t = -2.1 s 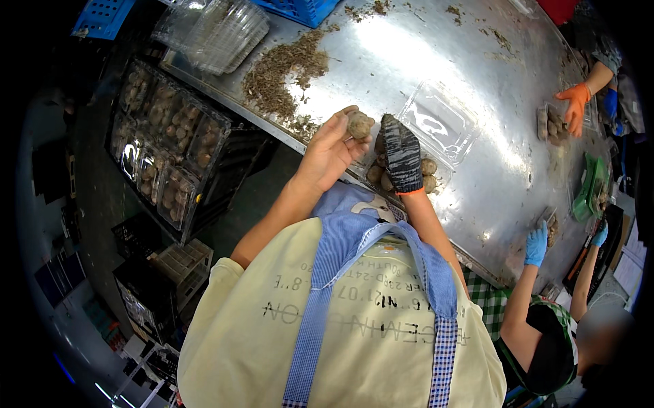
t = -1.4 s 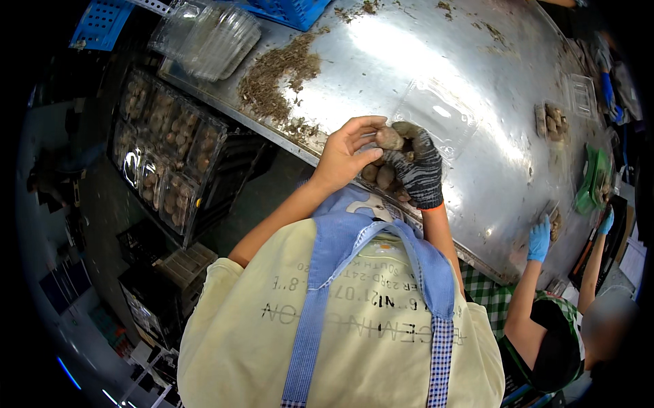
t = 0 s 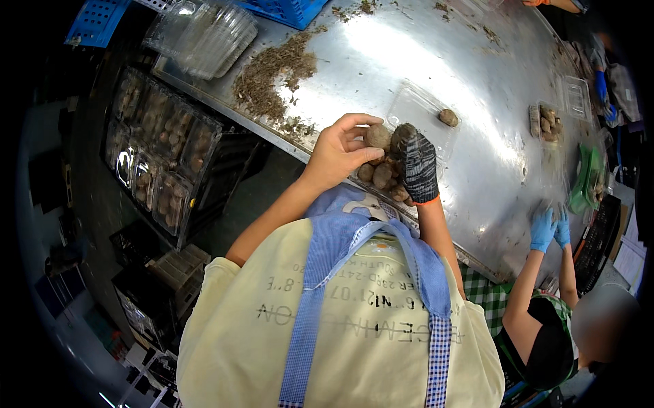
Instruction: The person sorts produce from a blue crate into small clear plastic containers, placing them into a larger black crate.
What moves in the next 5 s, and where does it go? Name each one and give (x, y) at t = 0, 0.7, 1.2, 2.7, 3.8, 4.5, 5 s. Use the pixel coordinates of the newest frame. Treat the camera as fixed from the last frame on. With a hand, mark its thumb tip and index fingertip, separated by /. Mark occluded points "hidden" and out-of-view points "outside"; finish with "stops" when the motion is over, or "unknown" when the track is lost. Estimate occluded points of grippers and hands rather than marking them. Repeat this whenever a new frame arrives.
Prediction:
small brown taro: (378, 137) (364, 135) (338, 119) (440, 126) stops
small round brown taro: hidden hidden hidden (383, 156) (431, 136) (439, 118) (439, 118)
left hand: (379, 151)/(381, 123) (357, 154)/(361, 134) (341, 132)/(332, 105) (372, 141)/(372, 137) (387, 152)/(381, 149) (382, 156)/(389, 143) (376, 145)/(387, 140)
right hand: (395, 145)/(390, 133) (372, 147)/(366, 128) (357, 145)/(357, 114) (385, 150)/(382, 136) (413, 136)/(431, 121) (437, 144)/(435, 136) (396, 157)/(399, 132)

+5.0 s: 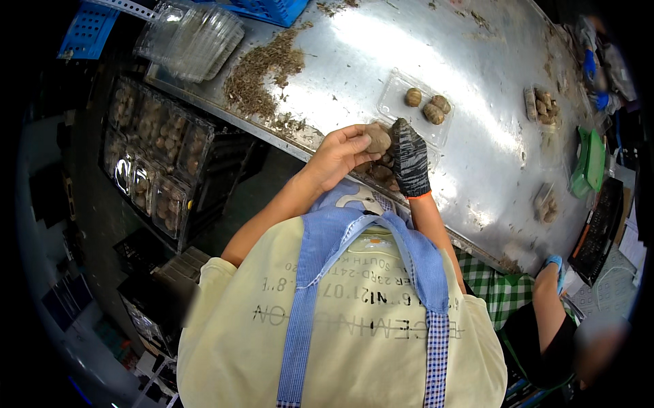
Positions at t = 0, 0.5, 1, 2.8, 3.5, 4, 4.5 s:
oval brown taro: (376, 140) (391, 135) (430, 129) stops
tapered brown taro: hidden hidden (368, 148) (370, 138) (416, 124) (410, 85) (410, 85)
round taro with pale tip: (396, 182) (396, 182) (396, 182) hidden (397, 180) (391, 148) (401, 153)
left hand: (368, 135)/(379, 129) (369, 135)/(376, 135) (365, 157)/(367, 140) (357, 125)/(375, 141) (396, 191)/(400, 171) (387, 134)/(397, 152) (393, 148)/(404, 147)
right hand: (390, 147)/(392, 121) (389, 141)/(398, 123) (432, 132)/(447, 125) (377, 141)/(380, 124) (421, 121)/(434, 112) (398, 146)/(401, 140) (414, 144)/(414, 128)

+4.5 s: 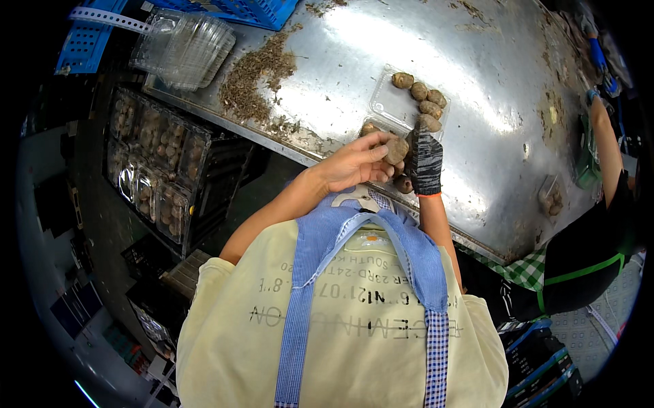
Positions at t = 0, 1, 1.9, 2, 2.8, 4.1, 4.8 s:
round taro with pale tip: (395, 151) (379, 139) (375, 141) (375, 141) (324, 117) (418, 111) (408, 94)
left hand: (385, 146)/(398, 144) (373, 132)/(390, 131) (368, 133)/(387, 133) (371, 135)/(386, 132) (311, 109)/(343, 118) (307, 139)/(320, 136) (315, 139)/(323, 134)
right hand: (409, 140)/(409, 124) (387, 151)/(387, 139) (385, 155)/(379, 148) (383, 155)/(380, 147) (363, 148)/(356, 129) (405, 116)/(429, 108) (376, 147)/(392, 133)

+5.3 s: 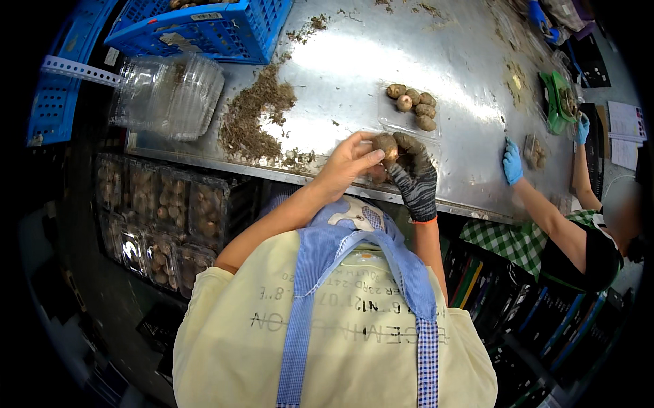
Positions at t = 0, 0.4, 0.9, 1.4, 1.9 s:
round dark brown taro: (384, 148) (401, 161) (404, 158) (396, 135) (380, 135)
left hand: (382, 152)/(384, 140) (403, 175)/(402, 150) (409, 177)/(402, 152) (398, 150)/(392, 127) (382, 150)/(376, 129)
right hand: (390, 162)/(400, 138) (402, 162)/(406, 149) (411, 164)/(411, 145) (403, 144)/(399, 132) (392, 142)/(385, 130)

